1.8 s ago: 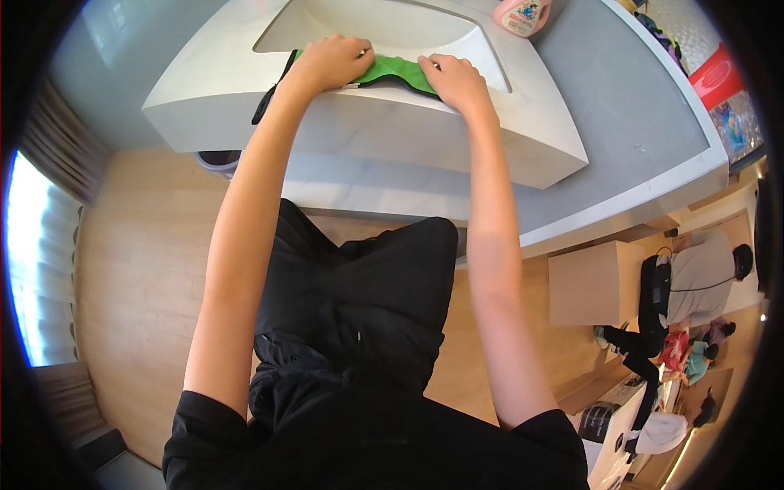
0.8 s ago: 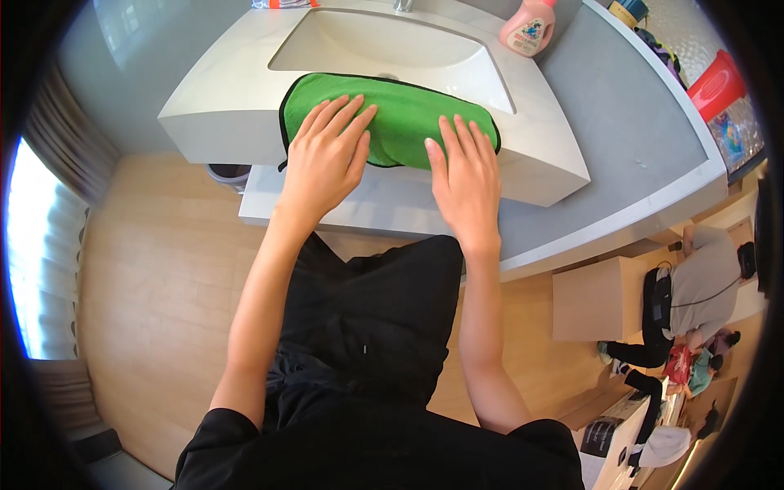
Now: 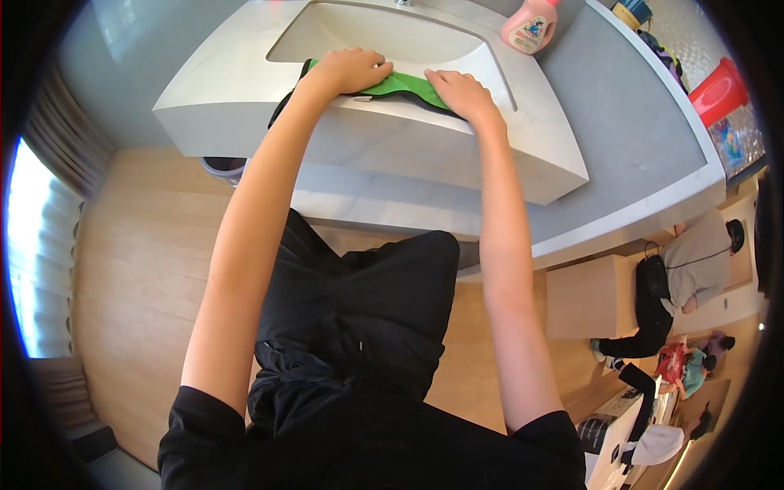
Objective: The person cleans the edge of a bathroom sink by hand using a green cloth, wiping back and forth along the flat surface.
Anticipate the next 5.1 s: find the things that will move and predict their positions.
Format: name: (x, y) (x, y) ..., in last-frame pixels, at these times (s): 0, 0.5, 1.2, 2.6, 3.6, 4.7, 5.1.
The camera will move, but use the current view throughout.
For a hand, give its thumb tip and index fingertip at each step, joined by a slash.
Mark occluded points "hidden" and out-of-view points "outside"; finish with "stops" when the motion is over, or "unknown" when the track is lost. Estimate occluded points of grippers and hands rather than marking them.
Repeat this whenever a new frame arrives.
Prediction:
green cloth with black trim: (394, 85) (396, 90) (396, 105) (398, 105) (394, 88) (392, 113) (393, 107)
left hand: (388, 65)/(378, 67) (378, 78)/(375, 71) (380, 110)/(380, 86) (379, 118)/(377, 88) (384, 70)/(374, 70) (362, 134)/(370, 107) (369, 98)/(371, 78)
right hand: (430, 74)/(433, 83) (439, 86)/(437, 91) (427, 122)/(445, 100) (438, 118)/(445, 97) (428, 74)/(434, 84) (435, 139)/(450, 115) (425, 114)/(445, 96)

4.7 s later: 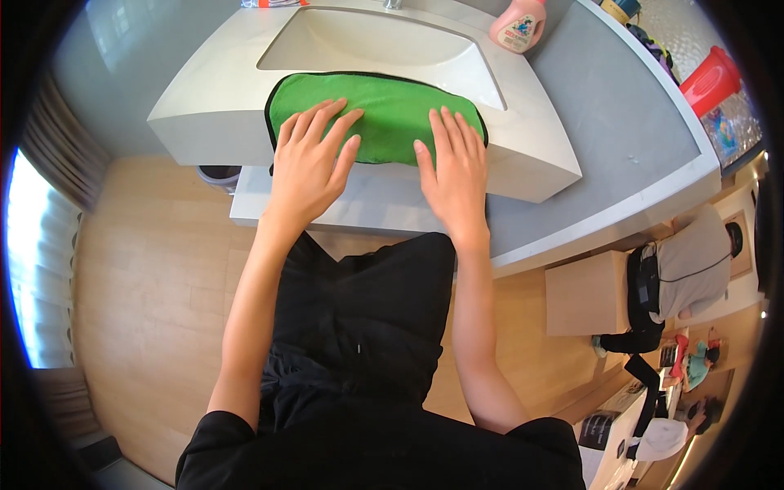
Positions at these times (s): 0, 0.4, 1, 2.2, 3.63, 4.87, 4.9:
green cloth with black trim: (380, 116) (381, 110) (381, 89) (382, 113) (382, 108) (384, 91) (383, 92)
left hand: (350, 139)/(357, 111) (357, 102)/(359, 82) (363, 78)/(358, 75) (354, 117)/(359, 94) (361, 111)/(362, 84) (366, 76)/(356, 80) (364, 79)/(355, 82)
right hand: (423, 141)/(439, 116) (414, 116)/(434, 97) (422, 77)/(428, 91) (417, 127)/(434, 105) (426, 121)/(438, 101) (430, 78)/(434, 92) (429, 80)/(434, 93)

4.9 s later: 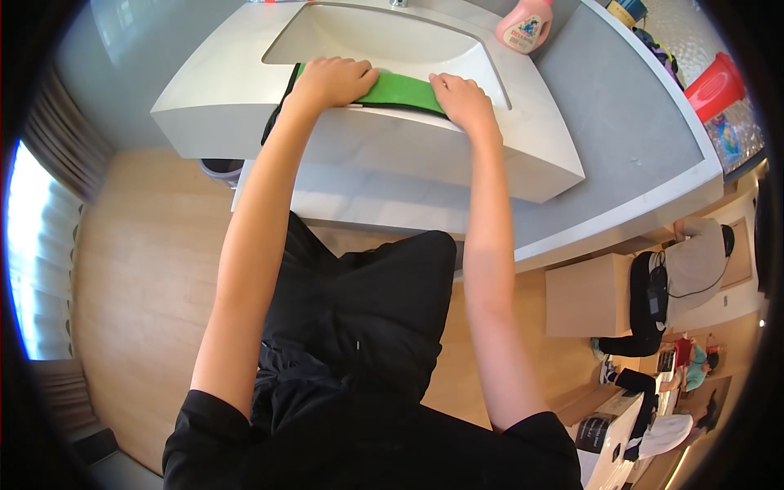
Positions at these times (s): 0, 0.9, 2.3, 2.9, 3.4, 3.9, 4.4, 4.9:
green cloth with black trim: (387, 89) (384, 118) (390, 104) (386, 109) (387, 90) (386, 96) (384, 112) (385, 104)
left hand: (368, 76)/(359, 79) (356, 132)/(360, 101) (360, 99)/(366, 82) (362, 110)/(364, 85) (374, 72)/(370, 72) (367, 80)/(364, 74) (358, 134)/(362, 101) (362, 82)/(365, 64)
right hand: (434, 78)/(438, 92) (430, 139)/(448, 117) (440, 101)/(444, 91) (430, 120)/(443, 103) (420, 77)/(427, 91) (435, 86)/(437, 91) (436, 134)/(445, 110) (426, 98)/(438, 84)

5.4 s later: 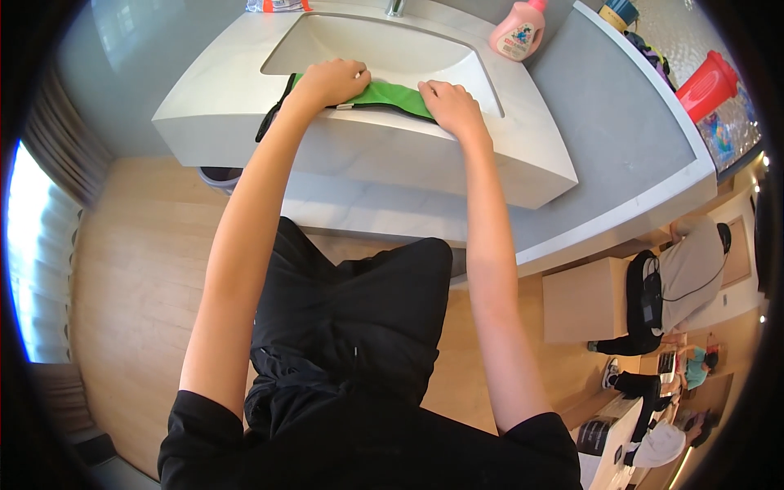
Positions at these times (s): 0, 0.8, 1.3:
green cloth with black trim: (382, 96) (382, 117) (381, 114)
left hand: (366, 73)/(359, 78) (359, 131)/(368, 101) (366, 114)/(363, 90)
right hand: (424, 86)/(427, 98) (428, 133)/(437, 111) (417, 122)/(430, 107)

